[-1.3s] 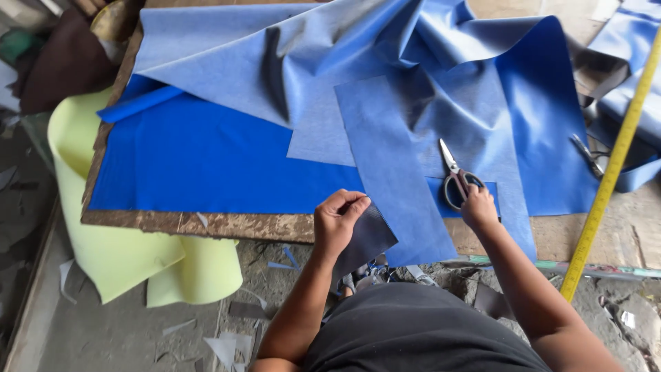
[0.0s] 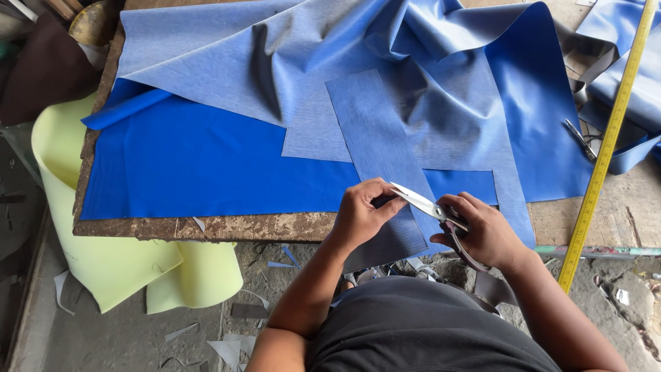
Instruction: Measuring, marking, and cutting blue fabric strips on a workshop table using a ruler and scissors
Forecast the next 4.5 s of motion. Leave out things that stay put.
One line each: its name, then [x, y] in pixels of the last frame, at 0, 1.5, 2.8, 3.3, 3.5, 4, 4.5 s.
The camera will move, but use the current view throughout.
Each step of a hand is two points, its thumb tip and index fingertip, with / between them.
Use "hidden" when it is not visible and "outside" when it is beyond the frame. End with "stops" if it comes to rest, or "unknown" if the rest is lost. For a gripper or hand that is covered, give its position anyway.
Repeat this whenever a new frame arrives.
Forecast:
large scissors: [442, 217] [420, 188] [471, 209] [480, 214] [468, 223] [435, 218] [474, 215]
blue fabric strip: [390, 238] [198, 212] [385, 237] [392, 234] [387, 232] [382, 240] [314, 173]
left hand: [406, 197]/[403, 195] [200, 245]/[192, 237] [388, 207]/[381, 194] [387, 201]/[390, 191] [381, 190]/[384, 187] [402, 193]/[402, 193] [255, 32]/[253, 36]
right hand: [431, 239]/[438, 202] [404, 210]/[400, 185] [419, 215]/[449, 197] [428, 215]/[461, 202] [419, 220]/[450, 207] [414, 229]/[424, 193] [452, 218]/[467, 198]

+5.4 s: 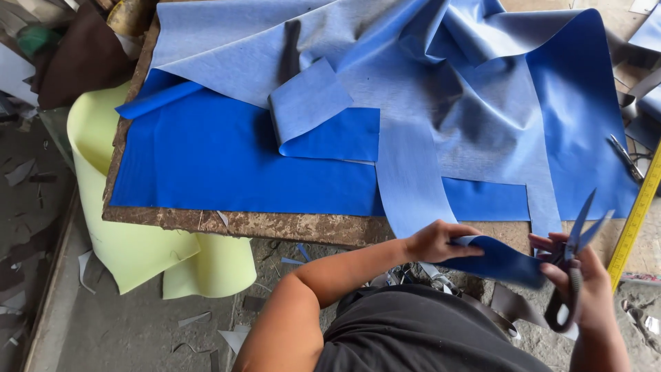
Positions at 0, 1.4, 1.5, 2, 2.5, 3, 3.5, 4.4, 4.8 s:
large scissors: [569, 258] [582, 246] [578, 249] [576, 253] [548, 272] [530, 258] [512, 240] [628, 213] [628, 200]
blue fabric strip: [439, 227] [501, 250] [498, 249] [489, 247] [485, 250] [472, 252] [489, 321] [524, 229] [479, 229]
left hand: [476, 255]/[488, 241] [518, 229]/[508, 215] [518, 226]/[508, 213] [510, 231]/[501, 208] [500, 217]/[503, 212] [498, 231]/[495, 225] [528, 309]/[546, 308] [552, 208]/[551, 133] [546, 196]/[557, 169]
right hand: [542, 270]/[551, 239] [529, 239]/[564, 225] [522, 235]/[560, 223] [525, 237]/[558, 228] [516, 258]/[538, 234] [502, 270]/[528, 245] [500, 234]/[485, 237] [578, 199]/[559, 186] [581, 197]/[600, 180]

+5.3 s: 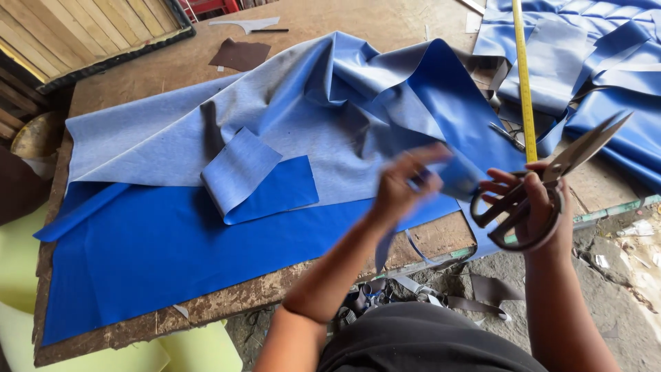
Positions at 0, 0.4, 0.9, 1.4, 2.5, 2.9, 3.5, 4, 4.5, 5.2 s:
large scissors: [547, 178] [537, 177] [505, 239] [584, 204] [485, 194] [478, 214] [466, 193] [474, 158] [471, 154] [457, 161]
blue fabric strip: [434, 181] [465, 256] [435, 223] [460, 234] [425, 238] [423, 236] [401, 222] [426, 226] [418, 215] [391, 201]
left hand: [448, 183]/[446, 153] [472, 237]/[480, 213] [450, 196]/[430, 156] [450, 197]/[451, 191] [392, 218]/[394, 210] [351, 227]/[348, 193] [379, 171]/[381, 167] [447, 136]/[447, 134] [449, 120]/[448, 116] [218, 155]/[197, 159]
right hand: [533, 173]/[530, 164] [508, 231]/[502, 202] [475, 265]/[481, 227] [530, 227]/[554, 196] [433, 209]/[459, 187] [430, 214]/[462, 200] [425, 209]/[446, 187] [472, 176]/[468, 143] [463, 161]/[459, 142] [438, 162]/[458, 150]

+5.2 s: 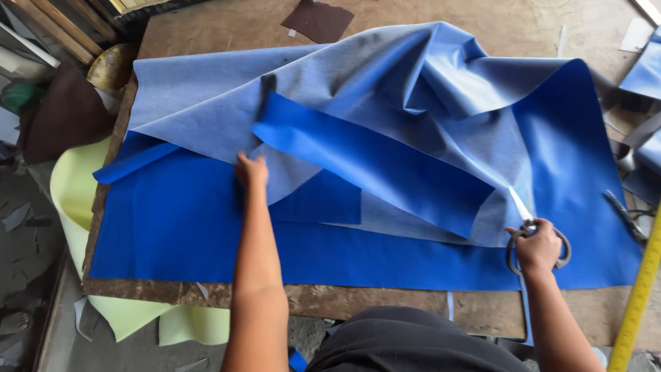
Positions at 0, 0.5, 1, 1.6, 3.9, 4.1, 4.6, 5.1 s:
large scissors: [531, 229] [607, 238] [560, 247] [509, 257] stops
long yellow ruler: [640, 289] [640, 289] [640, 289] [640, 289] [383, 177] [318, 204] [240, 274] [221, 293]
black and silver pen: [624, 215] hidden hidden hidden hidden [415, 239] [346, 260] [323, 277]
blue fabric strip: [299, 188] [304, 199] [262, 135] [265, 216] [206, 231] [215, 222] [246, 245] [240, 236]
large blue fabric sheet: [356, 165] [349, 160] [358, 157] [369, 170] [321, 172] stops
left hand: [262, 149]/[241, 148] [269, 184]/[261, 184] [246, 148]/[243, 135] [275, 244]/[261, 239] [172, 229]/[146, 239] [240, 224]/[218, 211] [285, 257]/[267, 237] [203, 240]/[190, 234]
right hand: [507, 225]/[538, 219] [607, 253]/[617, 245] outside [623, 249]/outside [438, 253]/[450, 252] [397, 253]/[408, 241] [338, 274]/[339, 257] [321, 288]/[318, 274]

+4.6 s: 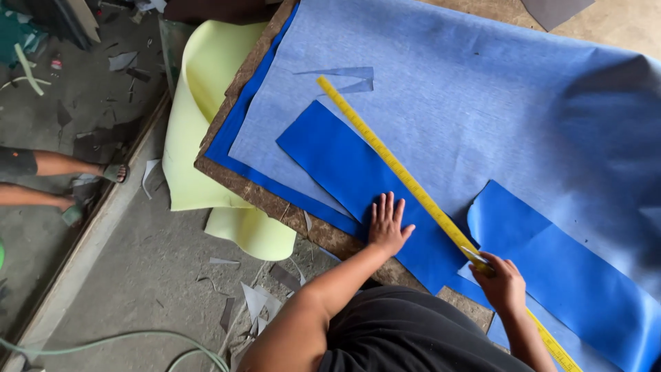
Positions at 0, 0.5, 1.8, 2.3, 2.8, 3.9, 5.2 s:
long yellow ruler: [454, 234] [424, 244] [410, 235] [411, 237] [385, 208] [391, 206] [390, 229]
black and silver pen: [475, 256] [436, 258] [457, 282] [466, 279] [387, 139] [434, 250] [413, 231]
left hand: [416, 222]/[403, 194] [338, 167]/[330, 155] [324, 138]/[308, 113] [325, 137]/[309, 112] [324, 137]/[306, 112] [329, 134]/[310, 110] [276, 145]/[275, 139]
right hand: [471, 267]/[480, 251] [437, 269]/[442, 255] [448, 292]/[465, 287] [458, 282]/[470, 277] [374, 156]/[386, 141] [421, 242]/[423, 237] [392, 246]/[402, 231]

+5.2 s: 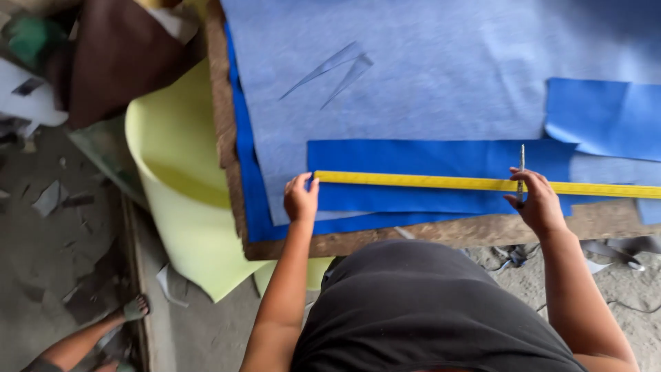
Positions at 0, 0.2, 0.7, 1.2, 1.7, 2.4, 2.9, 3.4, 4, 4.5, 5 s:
long yellow ruler: [506, 185] [477, 187] [460, 187] [452, 183] [439, 184] [450, 184] [455, 184] [464, 183] [477, 184] [496, 186] [511, 187]
black and silver pen: [522, 170] [493, 177] [484, 178] [427, 167] [347, 173] [379, 166] [381, 173] [420, 173] [419, 175] [456, 172] [457, 177]
right hand: [506, 198]/[512, 178] [484, 193]/[484, 180] [475, 191]/[473, 180] [424, 160]/[418, 153] [329, 174]/[328, 171] [360, 164]/[359, 166] [366, 170]/[364, 172] [401, 172]/[399, 173] [402, 172]/[399, 173] [436, 170]/[433, 171] [440, 175]/[436, 176]

